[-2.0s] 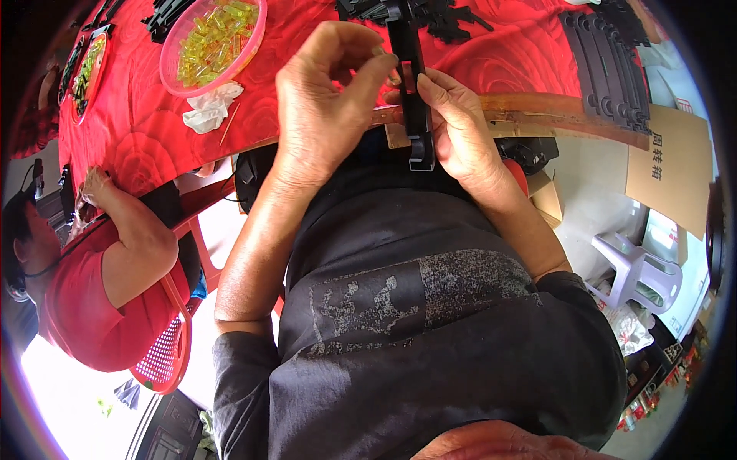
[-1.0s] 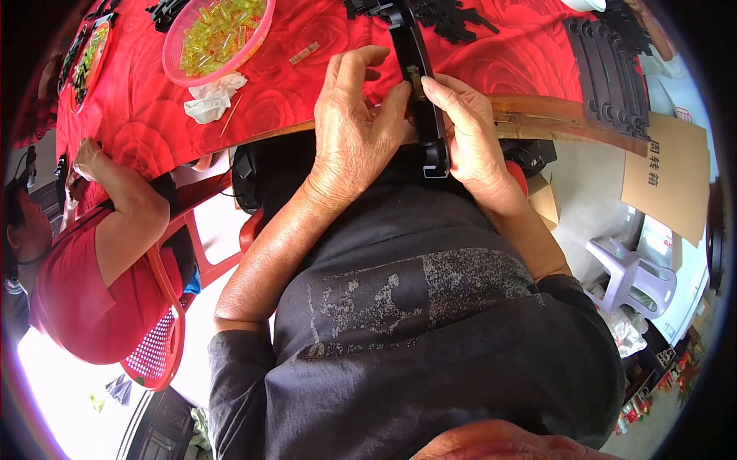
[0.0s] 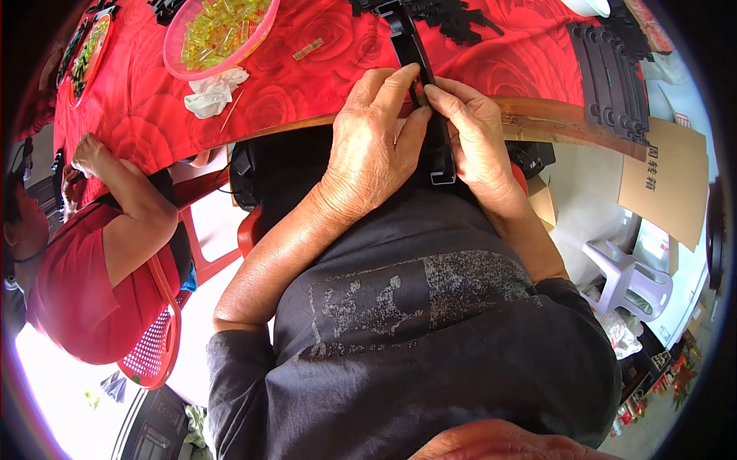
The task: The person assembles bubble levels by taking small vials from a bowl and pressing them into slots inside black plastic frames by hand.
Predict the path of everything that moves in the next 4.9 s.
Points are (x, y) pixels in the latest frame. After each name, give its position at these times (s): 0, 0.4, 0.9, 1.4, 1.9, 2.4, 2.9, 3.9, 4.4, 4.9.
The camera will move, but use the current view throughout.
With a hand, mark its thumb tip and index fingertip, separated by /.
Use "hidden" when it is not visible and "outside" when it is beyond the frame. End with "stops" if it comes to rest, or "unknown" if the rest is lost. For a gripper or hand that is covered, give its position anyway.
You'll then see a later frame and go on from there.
right hand: (434, 90)/(417, 81) (436, 91)/(419, 82) (434, 92)/(419, 86) (430, 91)/(422, 83) (433, 86)/(425, 74) (436, 88)/(428, 76) (434, 89)/(427, 78) (423, 90)/(419, 83) stops

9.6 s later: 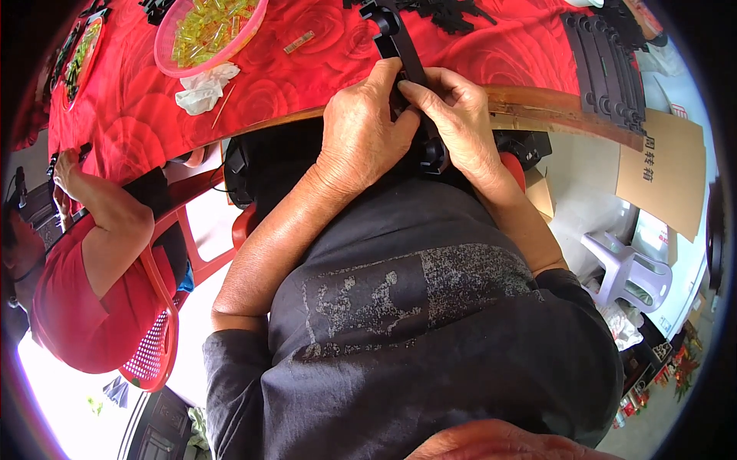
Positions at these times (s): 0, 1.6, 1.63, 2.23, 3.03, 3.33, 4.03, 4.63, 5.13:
left hand: (414, 107)/(397, 67) (413, 97)/(409, 63) (414, 98)/(411, 64) (411, 89)/(386, 45) (406, 81)/(399, 93) (409, 80)/(398, 92) (411, 91)/(399, 90) (405, 97)/(403, 91) (406, 96)/(404, 89)
right hand: (402, 88)/(402, 81) (422, 79)/(416, 58) (422, 79)/(416, 58) (419, 80)/(415, 58) (422, 74)/(410, 67) (426, 69)/(415, 65) (417, 67)/(420, 68) (415, 71)/(418, 80) (411, 73)/(416, 82)

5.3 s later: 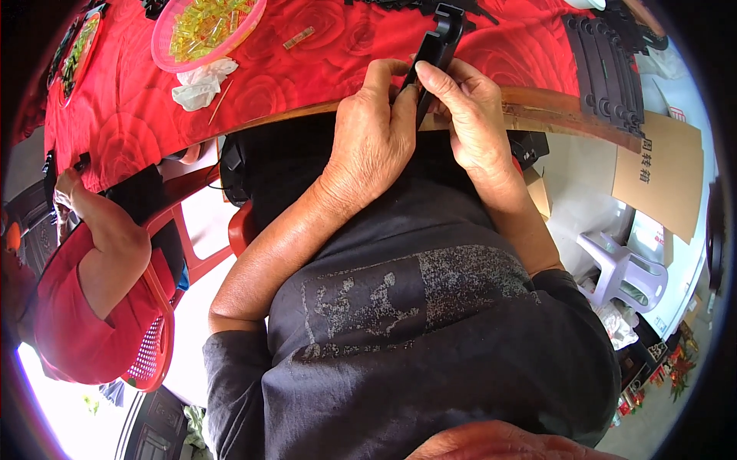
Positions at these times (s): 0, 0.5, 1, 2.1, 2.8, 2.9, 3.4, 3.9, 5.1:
black plastic level frame: (418, 85) (431, 84) (430, 85) (435, 91) (431, 92) (431, 91) (442, 91) (442, 90) (455, 90)
small yellow bubble vial: hidden hidden hidden (438, 83) (433, 86) (434, 85) (445, 83) hidden (454, 86)
left hand: (412, 96)/(404, 77) (430, 125)/(432, 78) (425, 126)/(431, 77) (425, 136)/(438, 87) (421, 130)/(421, 103) (421, 130)/(421, 103) (432, 137)/(441, 94) (425, 141)/(442, 80) (441, 152)/(450, 100)
right hand: (420, 66)/(421, 73) (444, 54)/(440, 69) (450, 54)/(438, 65) (457, 69)/(440, 69) (461, 58)/(446, 71) (460, 59)/(447, 71) (470, 63)/(448, 65) (452, 67)/(447, 74) (479, 60)/(456, 63)

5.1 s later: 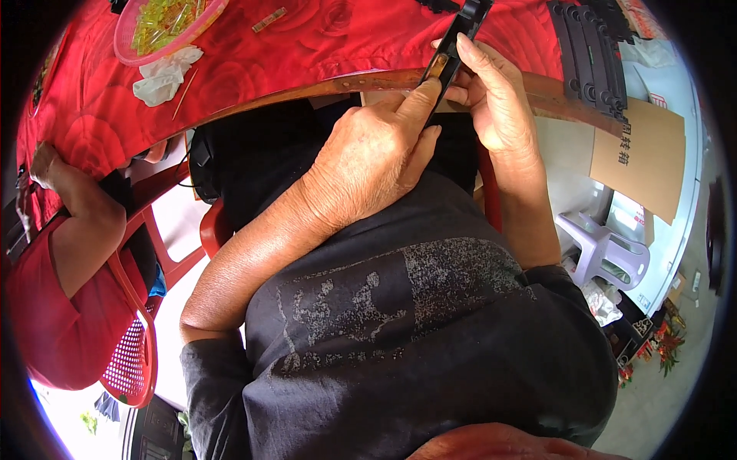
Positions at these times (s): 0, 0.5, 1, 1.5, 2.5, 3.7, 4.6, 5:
small yellow bubble vial: (438, 67) (437, 69) (437, 55) (424, 65) (426, 75) (443, 56) stops
left hand: (424, 136)/(435, 81) (421, 129)/(427, 90) (420, 111)/(399, 58) (413, 88)/(407, 80) (413, 83)/(405, 81) outside (349, 34)/(350, 30) (356, 35)/(345, 28)
right hand: (465, 41)/(439, 43) (462, 42)/(444, 46) (473, 29)/(449, 29) (450, 37)/(433, 40) (434, 57)/(426, 64) (474, 42)/(437, 38) (472, 41)/(436, 39) (468, 41)/(430, 41)

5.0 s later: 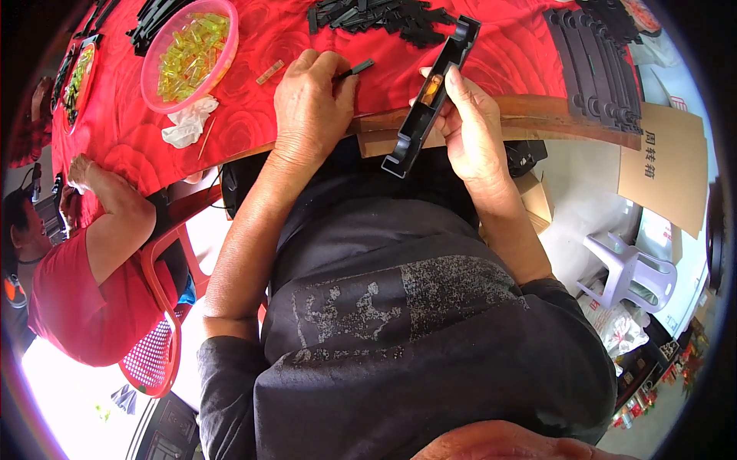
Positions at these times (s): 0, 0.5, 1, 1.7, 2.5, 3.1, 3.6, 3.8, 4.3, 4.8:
black plastic level frame: (433, 95) (432, 94) (431, 99) (429, 108) (424, 114) (427, 113) (423, 115) (424, 118) stops
small flat black plastic strip: (356, 70) (397, 76) (419, 105) (422, 114) (417, 100) (420, 98) (412, 98) (413, 100) hidden hidden
left hand: (353, 78)/(342, 72) (382, 89)/(377, 84) (400, 133)/(410, 113) (405, 145)/(415, 125) (406, 131)/(418, 119) (411, 149)/(419, 123) (402, 142)/(413, 127) (402, 148)/(414, 133) (401, 145)/(412, 132) (396, 149)/(403, 138)
right hand: (454, 73)/(422, 76) (458, 74)/(429, 79) (467, 75)/(427, 81) (465, 75)/(425, 84) (456, 88)/(425, 95) (449, 93)/(424, 102) (443, 97)/(417, 104) stops

